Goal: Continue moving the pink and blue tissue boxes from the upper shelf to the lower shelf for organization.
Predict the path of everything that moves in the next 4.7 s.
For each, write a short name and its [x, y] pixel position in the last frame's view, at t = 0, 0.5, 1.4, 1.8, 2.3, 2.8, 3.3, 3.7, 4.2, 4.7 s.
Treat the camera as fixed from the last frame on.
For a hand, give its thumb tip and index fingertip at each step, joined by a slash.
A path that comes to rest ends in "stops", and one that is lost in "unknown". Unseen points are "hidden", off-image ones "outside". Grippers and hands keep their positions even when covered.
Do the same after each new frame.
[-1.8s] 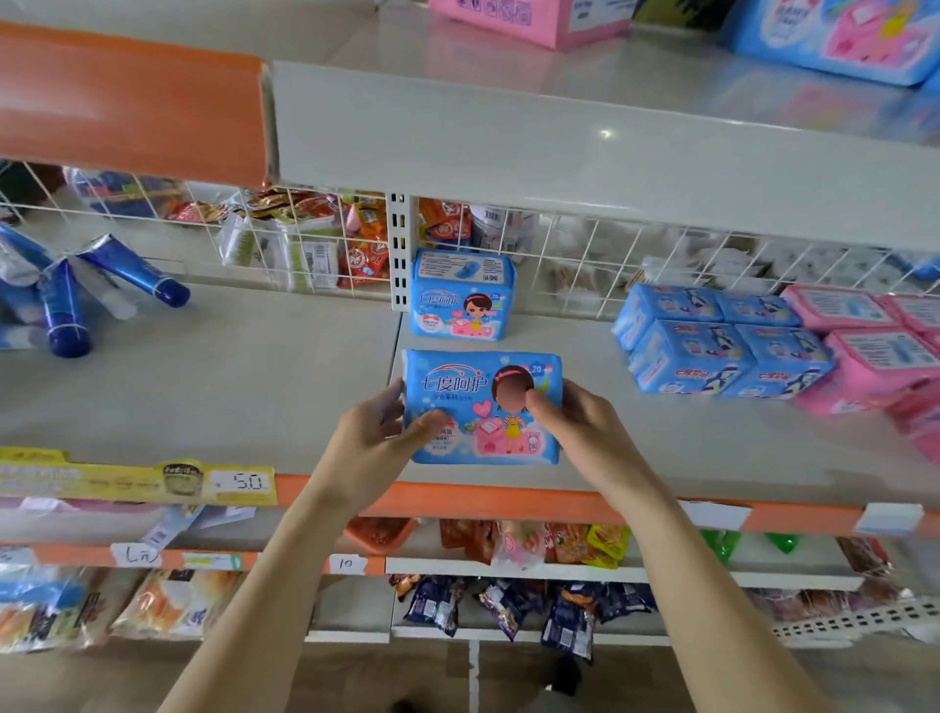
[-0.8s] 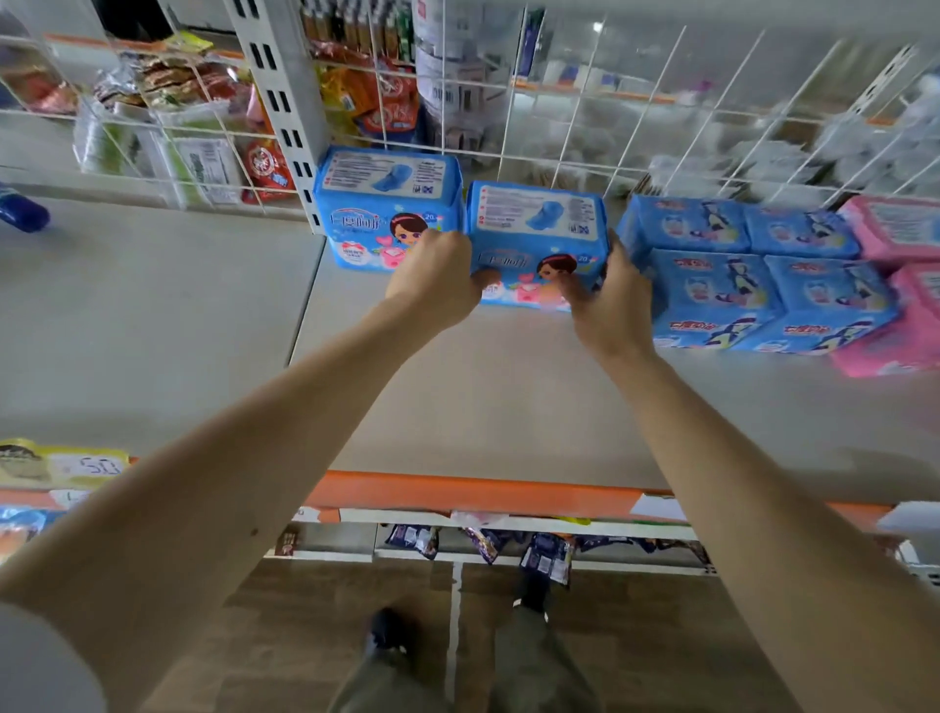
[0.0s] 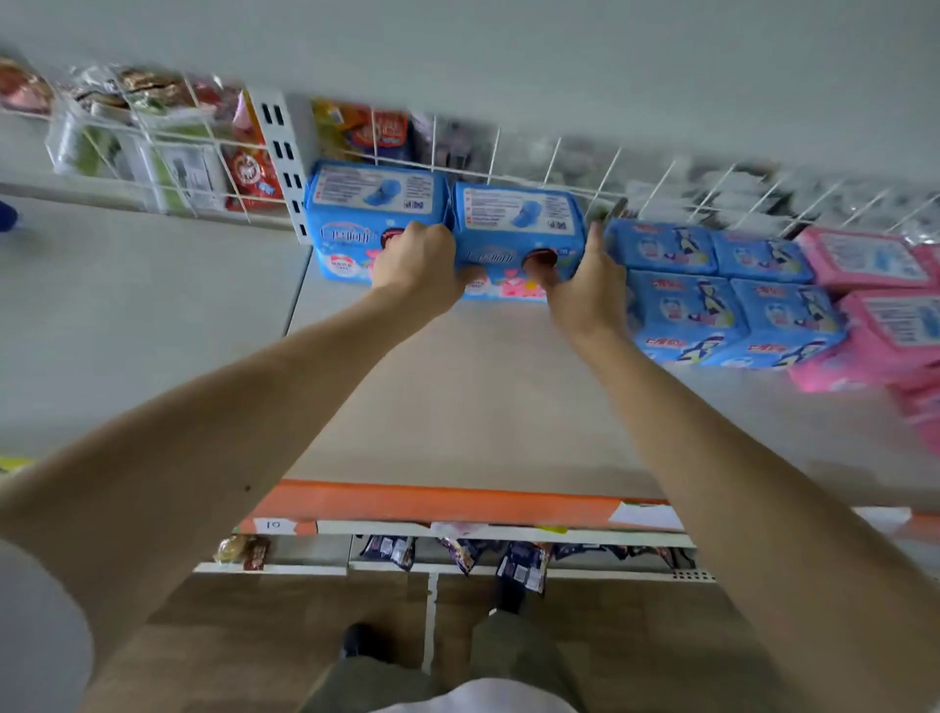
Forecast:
left hand: [480, 265]/[436, 262] [468, 254]/[439, 257] [468, 423]/[455, 333] [580, 554]/[569, 444] outside outside unknown
right hand: [535, 256]/[583, 223] [544, 253]/[581, 202] [484, 409]/[525, 328] [657, 599]/[681, 469] outside outside unknown

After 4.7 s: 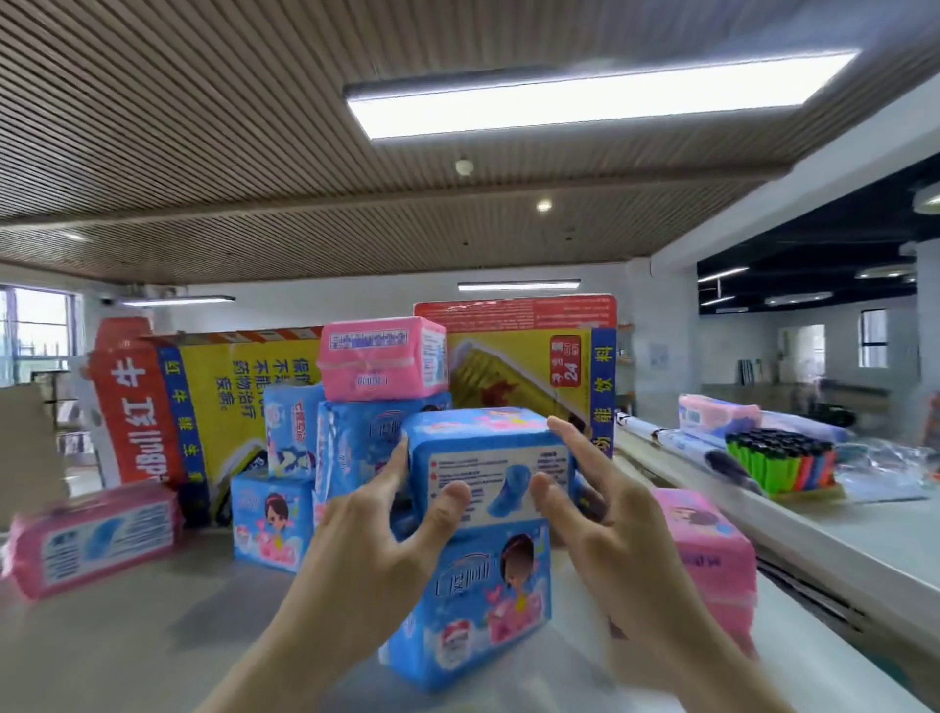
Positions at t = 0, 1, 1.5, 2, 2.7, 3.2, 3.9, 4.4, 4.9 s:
blue tissue pack with cartoon girl: [489, 468] hidden hidden outside outside outside outside outside outside

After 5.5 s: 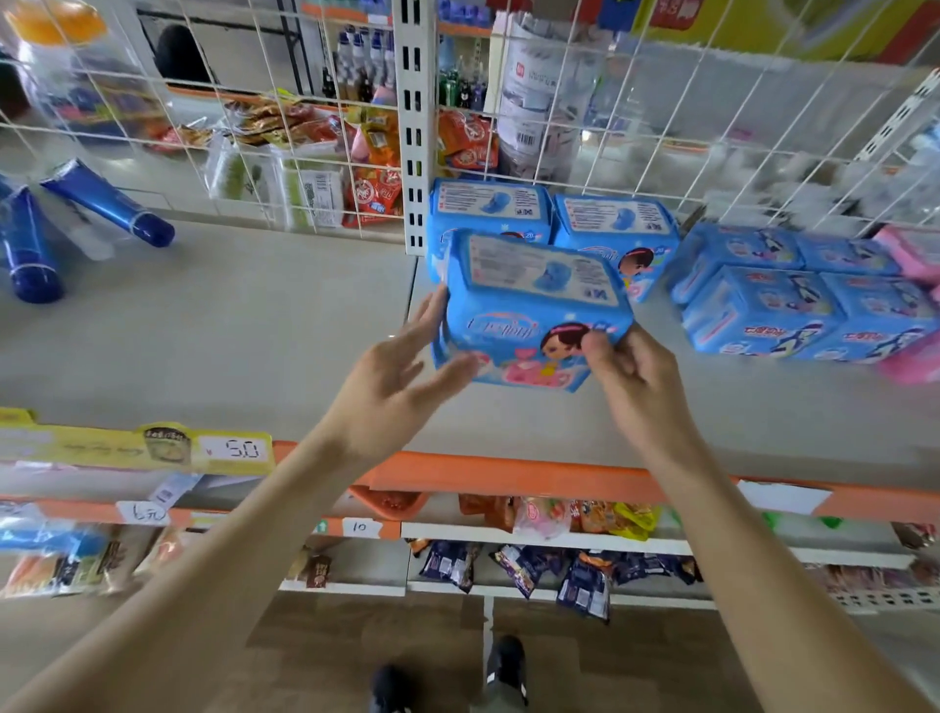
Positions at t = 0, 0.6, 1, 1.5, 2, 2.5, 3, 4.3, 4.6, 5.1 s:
blue tissue pack with cartoon girl: [532, 312] [489, 276] [481, 275] [491, 275] stops
left hand: [476, 353]/[469, 292] [449, 311]/[437, 268] [441, 308]/[424, 253] [442, 299]/[439, 258] [448, 307]/[425, 258] [487, 366]/[508, 296] [473, 365]/[496, 292] [892, 581]/[876, 435] outside outside
right hand: [584, 336]/[581, 330] [532, 291]/[571, 239] [516, 298]/[551, 251] [531, 293]/[566, 251] [528, 299]/[563, 262] [591, 325]/[596, 254] [584, 318]/[586, 250] outside outside outside

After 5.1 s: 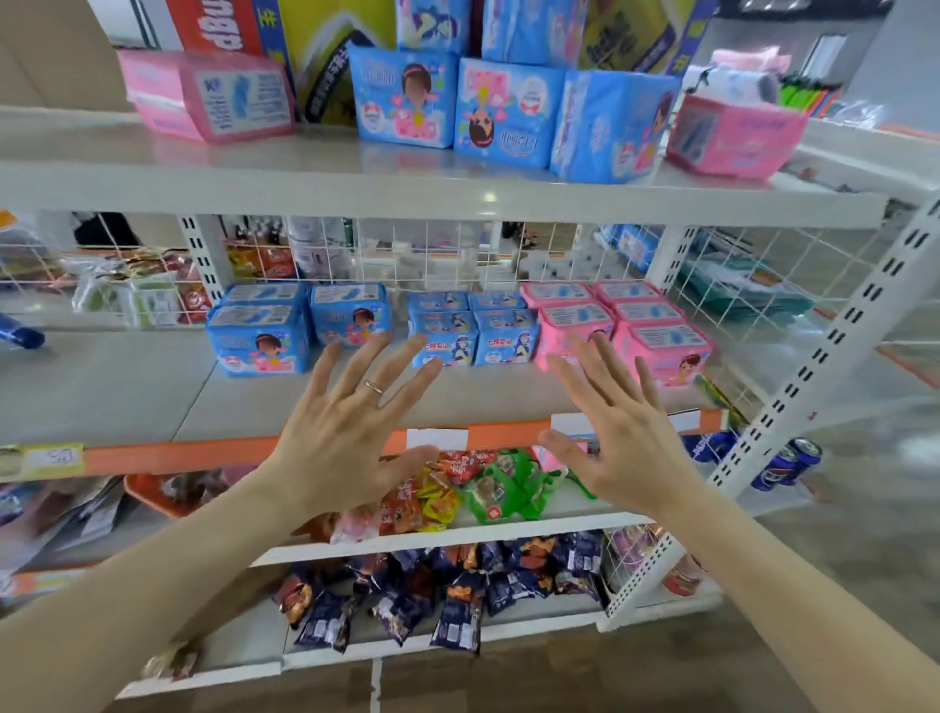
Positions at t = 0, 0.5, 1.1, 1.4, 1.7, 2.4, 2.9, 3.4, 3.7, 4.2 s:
blue tissue pack with cartoon girl: [613, 126] [613, 126] [613, 126] [613, 126] [613, 126] [644, 106] [680, 112] [547, 372] [454, 427] [285, 457]
left hand: [432, 448]/[428, 364] [482, 428]/[478, 344] [625, 275]/[602, 185] [616, 252]/[596, 158] [602, 225]/[589, 132] [626, 156]/[632, 42] [649, 159]/[600, 29] [528, 426]/[477, 339] [442, 472]/[367, 401] [227, 495]/[192, 432]
right hand: [543, 426]/[554, 351] [603, 398]/[627, 316] [796, 231]/[870, 130] [762, 206]/[822, 114] [684, 154]/[736, 69] [668, 127]/[679, 91] [757, 139]/[786, 46] [624, 387]/[626, 321] [514, 431]/[515, 366] [339, 457]/[344, 404]

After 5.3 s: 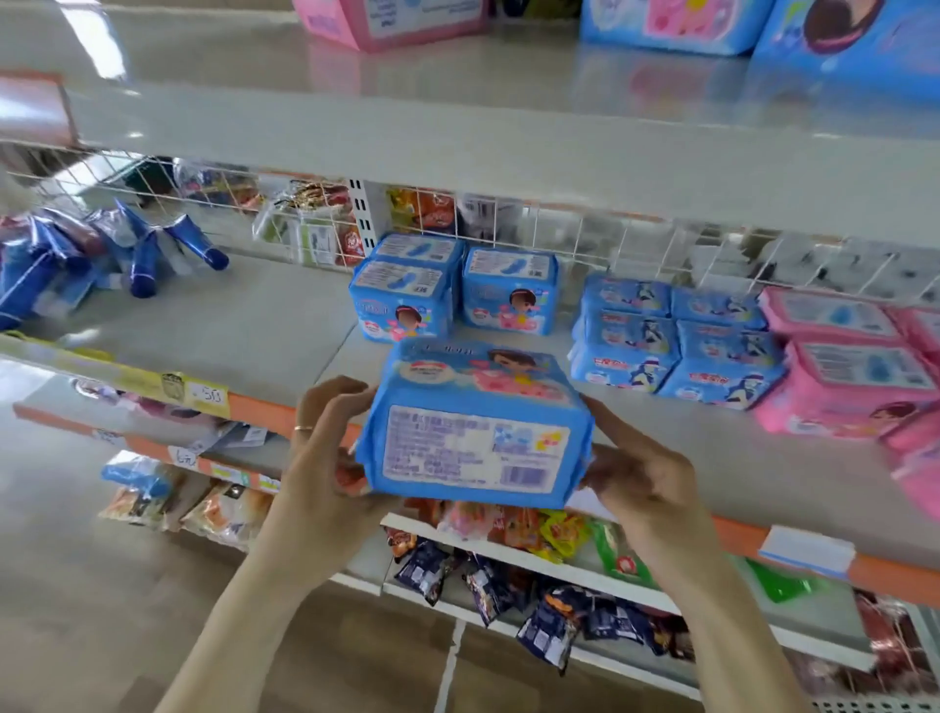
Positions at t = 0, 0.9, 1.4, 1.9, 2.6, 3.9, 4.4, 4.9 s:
blue tissue pack with cartoon girl: [476, 422] [399, 355] [398, 362] [466, 384] [484, 396] [505, 317] stops
left hand: [427, 482]/[405, 401] [308, 367]/[314, 316] [340, 398]/[355, 316] [433, 375]/[443, 368] [444, 388]/[437, 386] [458, 334]/[437, 344] [387, 320]/[356, 282] [389, 319]/[366, 312]
right hand: [585, 482]/[571, 410] [414, 370]/[485, 318] [492, 353]/[492, 365] [519, 395]/[529, 358] [540, 416]/[552, 374] [497, 338]/[539, 315] [489, 343]/[553, 284] [494, 342]/[546, 293]

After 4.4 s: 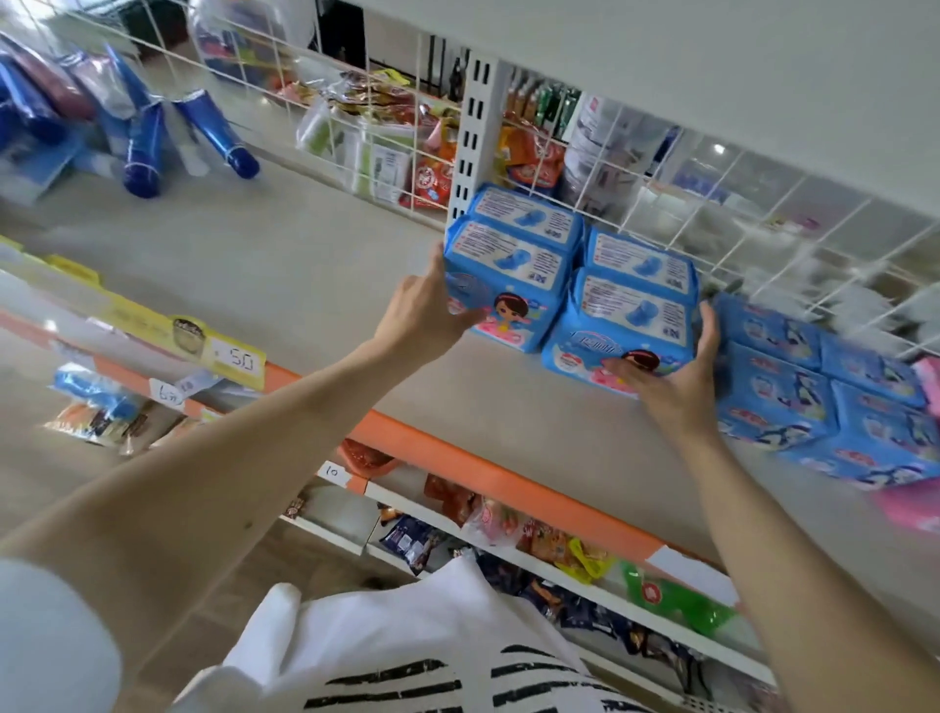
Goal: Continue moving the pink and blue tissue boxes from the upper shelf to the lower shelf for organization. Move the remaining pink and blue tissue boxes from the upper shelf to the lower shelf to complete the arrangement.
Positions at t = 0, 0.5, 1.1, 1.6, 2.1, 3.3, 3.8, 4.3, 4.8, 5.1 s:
blue tissue pack with cartoon girl: [624, 334] [618, 333] [617, 335] [627, 353] stops
left hand: [483, 307]/[446, 246] [485, 306]/[449, 286] [463, 304]/[418, 316] [543, 456]/[549, 386] outside/[666, 646] outside outside unknown
right hand: [605, 362]/[695, 304] [605, 359]/[680, 311] [608, 362]/[717, 324] [585, 452]/[647, 406] outside unknown

